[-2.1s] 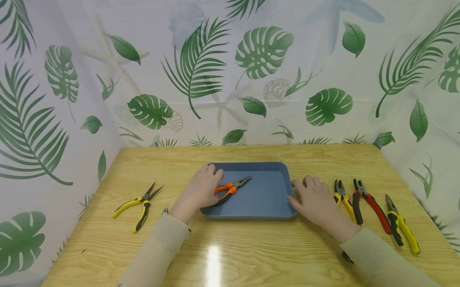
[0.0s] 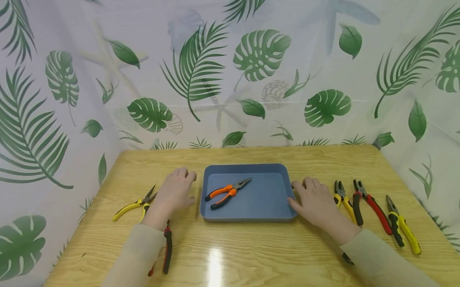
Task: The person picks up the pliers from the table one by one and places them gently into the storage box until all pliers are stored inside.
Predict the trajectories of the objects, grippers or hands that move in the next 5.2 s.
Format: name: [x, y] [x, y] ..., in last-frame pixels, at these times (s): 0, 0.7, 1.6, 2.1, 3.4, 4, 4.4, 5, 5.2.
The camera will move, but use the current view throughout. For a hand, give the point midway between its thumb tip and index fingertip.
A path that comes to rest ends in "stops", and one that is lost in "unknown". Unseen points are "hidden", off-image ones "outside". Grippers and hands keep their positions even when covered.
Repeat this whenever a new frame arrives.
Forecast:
left hand: [205, 184] [194, 185] [183, 188] [179, 188] [167, 194] [164, 198] [161, 199] stops

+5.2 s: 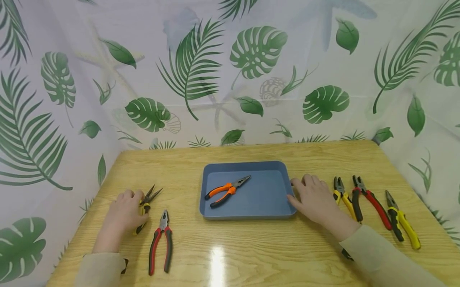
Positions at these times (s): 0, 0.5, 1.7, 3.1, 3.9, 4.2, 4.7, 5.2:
yellow and black needle-nose pliers: [144, 203] [144, 203] [144, 204] [145, 199] [151, 194] [153, 193] [157, 190] [160, 190]
left hand: [161, 201] [161, 202] [159, 203] [159, 201] [164, 198] [166, 196] [169, 194] [172, 193]

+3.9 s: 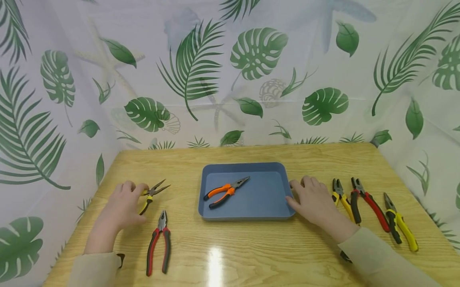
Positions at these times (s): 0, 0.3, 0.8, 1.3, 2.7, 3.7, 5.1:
yellow and black needle-nose pliers: [150, 195] [152, 193] [155, 191] [159, 190] [175, 183] [185, 182] [205, 182]
left hand: [162, 198] [164, 196] [168, 194] [171, 194] [185, 186] [194, 185] [212, 185]

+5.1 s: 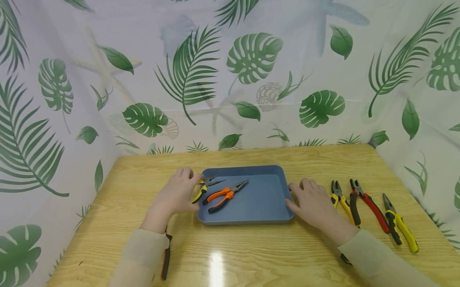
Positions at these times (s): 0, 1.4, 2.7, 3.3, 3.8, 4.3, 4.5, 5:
yellow and black needle-nose pliers: [203, 186] [217, 191] [228, 189] [232, 189] [236, 188] [240, 189] stops
left hand: [211, 189] [225, 192] [235, 190] [238, 189] [242, 188] [245, 190] stops

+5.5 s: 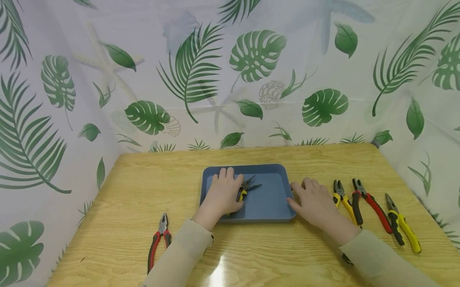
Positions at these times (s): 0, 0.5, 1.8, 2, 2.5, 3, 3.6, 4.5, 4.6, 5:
left hand: [250, 186] [247, 185] [239, 183] [237, 182] [230, 183] [222, 184] [217, 185] [211, 187] stops

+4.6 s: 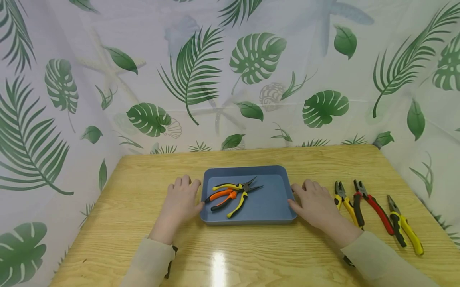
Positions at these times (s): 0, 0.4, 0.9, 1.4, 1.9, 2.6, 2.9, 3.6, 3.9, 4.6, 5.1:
left hand: [212, 189] [209, 190] [203, 192] [197, 192] [192, 195] [185, 200] [183, 203] [178, 210] [176, 212] [176, 217] [179, 222]

